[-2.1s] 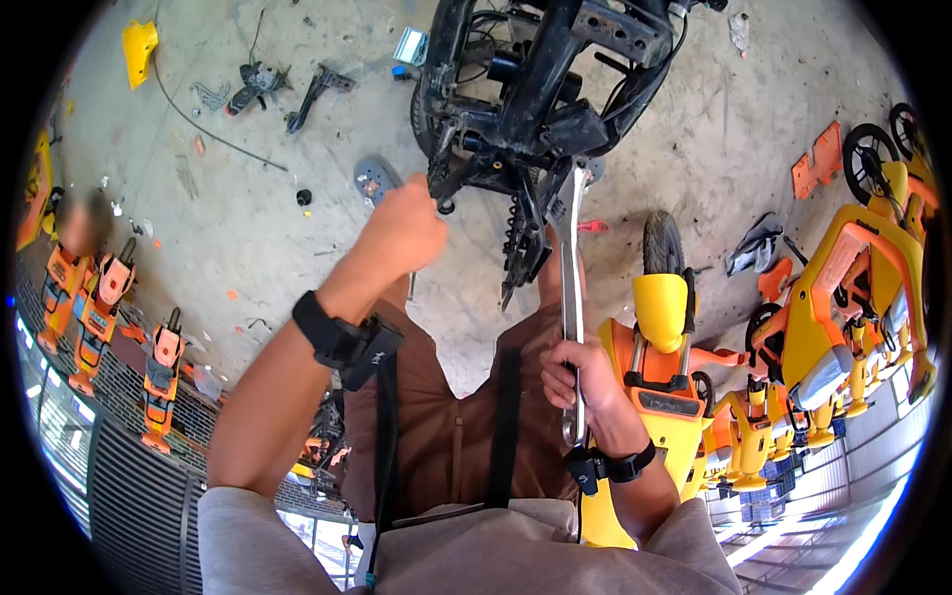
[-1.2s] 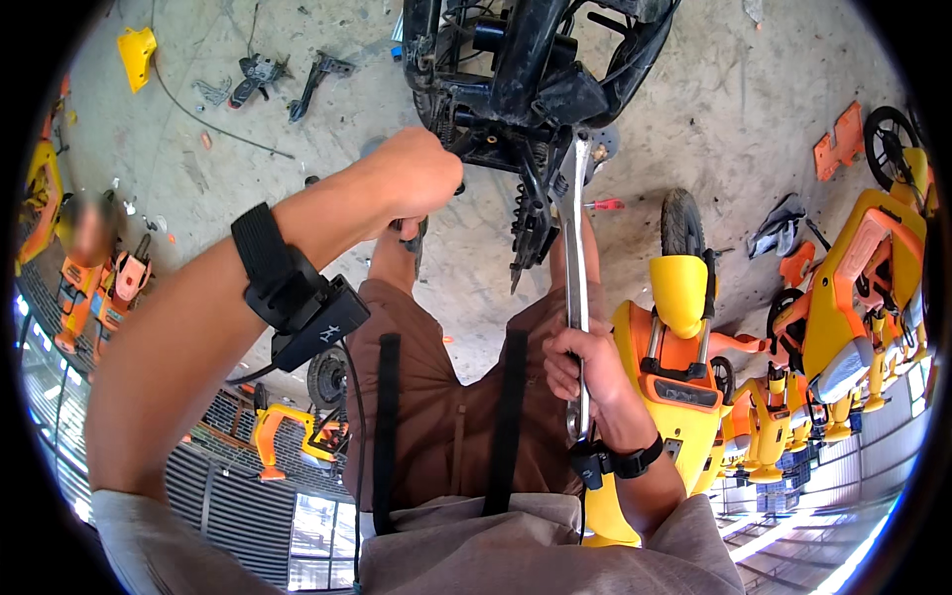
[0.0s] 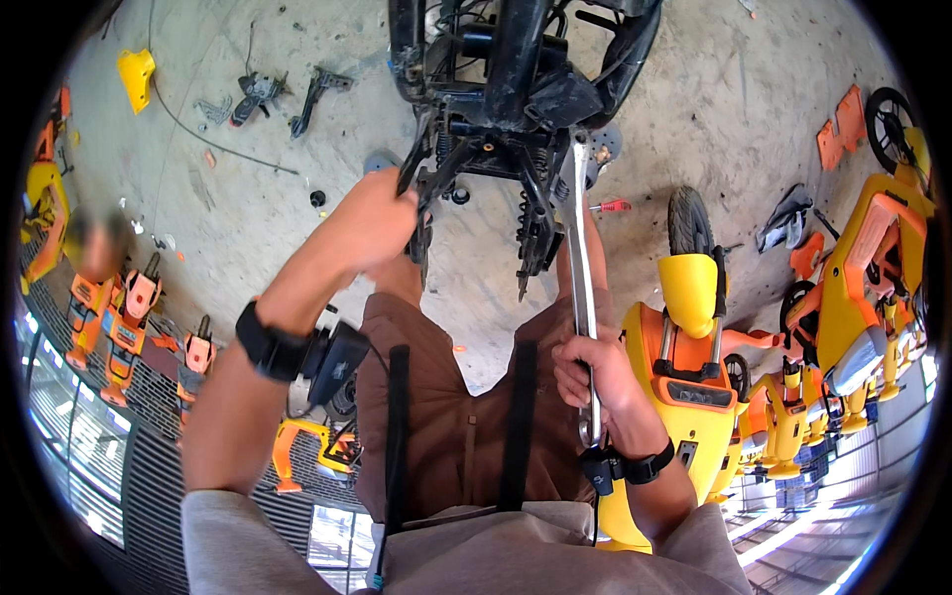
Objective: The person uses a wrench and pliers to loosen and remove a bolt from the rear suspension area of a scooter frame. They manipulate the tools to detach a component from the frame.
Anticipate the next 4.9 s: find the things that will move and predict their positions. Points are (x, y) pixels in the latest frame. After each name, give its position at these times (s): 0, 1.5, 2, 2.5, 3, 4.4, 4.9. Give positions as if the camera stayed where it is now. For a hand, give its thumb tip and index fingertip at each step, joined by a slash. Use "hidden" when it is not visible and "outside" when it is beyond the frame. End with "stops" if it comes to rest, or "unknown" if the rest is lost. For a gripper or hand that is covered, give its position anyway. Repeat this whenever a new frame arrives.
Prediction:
long silver wrench: (583, 290) (580, 290) (582, 290) (595, 295) (627, 402) hidden (488, 402)
dark ratchet wrench: (409, 168) hidden (433, 168) (366, 220) (284, 318) hidden (241, 360)
left hand: (418, 189)/(415, 205) (434, 202)/(415, 214) (440, 185)/(429, 198) (369, 238)/(366, 241) (291, 326)/(294, 334) (315, 425)/(311, 425) (253, 370)/(255, 379)
right hand: (560, 345)/(575, 348) (557, 342)/(571, 345) (564, 343)/(580, 352) (582, 341)/(599, 350) (604, 435)/(615, 450) (518, 393)/(521, 394) (483, 431)/(486, 438)

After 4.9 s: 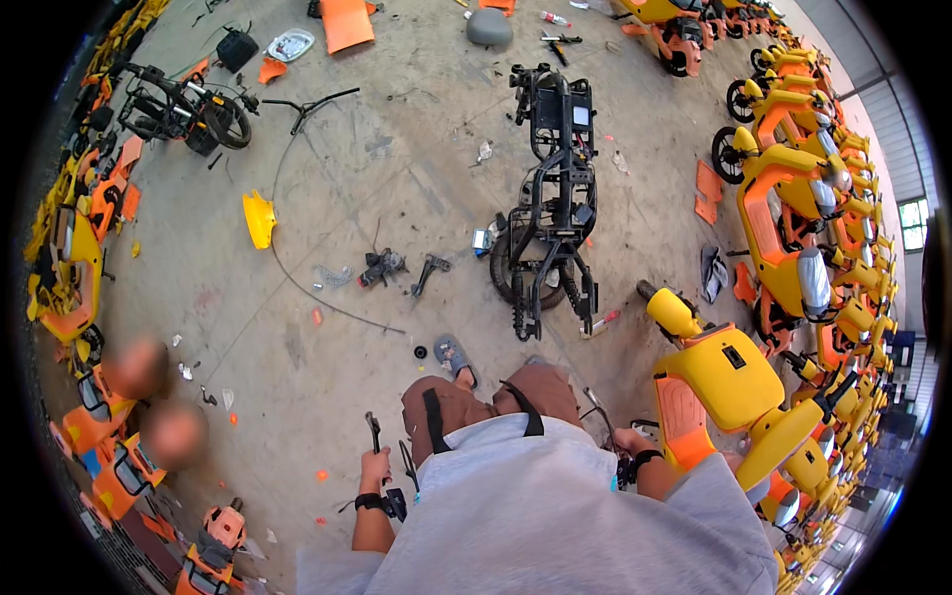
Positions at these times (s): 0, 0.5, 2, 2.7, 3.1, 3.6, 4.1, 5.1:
long silver wrench: (601, 412) (567, 419) (541, 368) (482, 418) (474, 404) (483, 394) hidden hidden
dark ratchet wrench: (375, 439) (370, 466) (315, 329) (293, 280) (316, 239) (318, 252) (293, 260) (307, 98)
left hand: (387, 448)/(386, 461) (380, 475)/(375, 485) (312, 339)/(302, 350) (297, 292)/(287, 299) (312, 253)/(297, 262) (315, 264)/(301, 274) (296, 270)/(290, 286) (314, 100)/(308, 112)
right hand: (607, 444)/(611, 449) (565, 444)/(571, 455) (527, 390)/(527, 397) (468, 435)/(465, 444) (452, 426)/(454, 431) (464, 411)/(464, 418) (488, 379)/(486, 389) (492, 168)/(492, 174)

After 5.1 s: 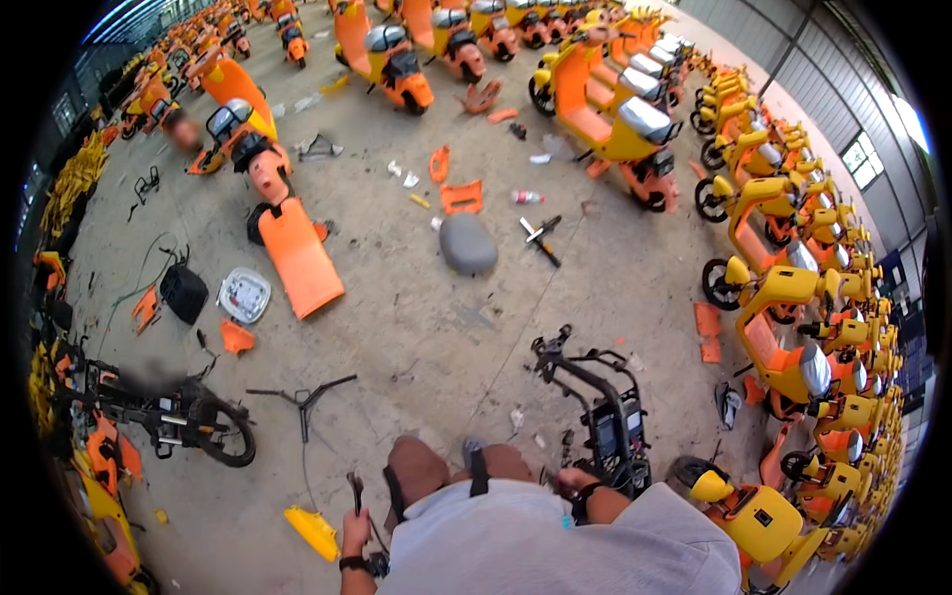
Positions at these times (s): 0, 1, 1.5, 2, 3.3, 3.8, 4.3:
long silver wrench: hidden hidden (531, 251) (429, 181) (382, 183) (373, 195) (405, 185)
dark ratchet wrench: (357, 498) (323, 327) (383, 188) (410, 186) (388, 181) hidden hidden
grey scooter seat: (467, 242) (467, 242) (467, 242) (467, 242) (467, 242) (463, 239) (490, 227)
left hand: (368, 502)/(370, 515) (327, 339)/(324, 342) (391, 196)/(392, 192) (419, 171)/(419, 191) (389, 183)/(389, 185) (378, 201)/(376, 202) (436, 176)/(432, 177)
right hand: (560, 480)/(562, 486) (520, 411)/(523, 419) (525, 268)/(530, 275) (432, 189)/(440, 196) (480, 279)/(469, 277) (490, 267)/(479, 275) (484, 216)/(481, 236)

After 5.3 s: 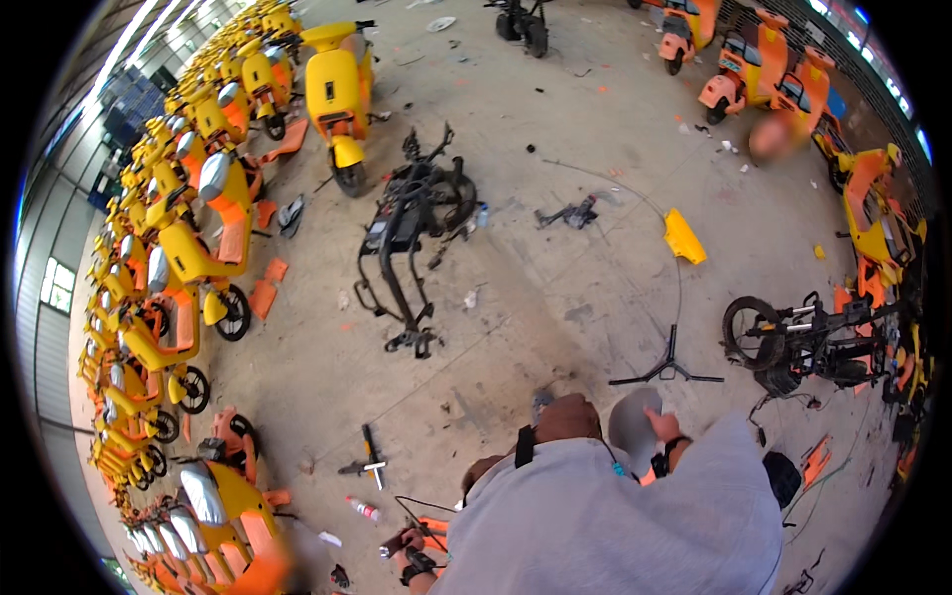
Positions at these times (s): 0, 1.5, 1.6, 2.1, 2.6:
long silver wrench: (402, 544) (452, 303) (447, 288) (475, 267) (472, 357)
dark ratchet wrench: (391, 549) (431, 292) (432, 285) (464, 266) (456, 360)
grey scooter seat: (635, 424) (667, 269) (661, 256) (690, 244) (650, 197)
left hand: (395, 525)/(399, 527) (446, 291)/(446, 293) (450, 276)/(449, 279) (467, 258)/(466, 261) (463, 346)/(465, 350)
right hand: (644, 410)/(655, 421) (671, 260)/(679, 282) (673, 251)/(682, 272) (695, 226)/(709, 241) (650, 188)/(666, 200)

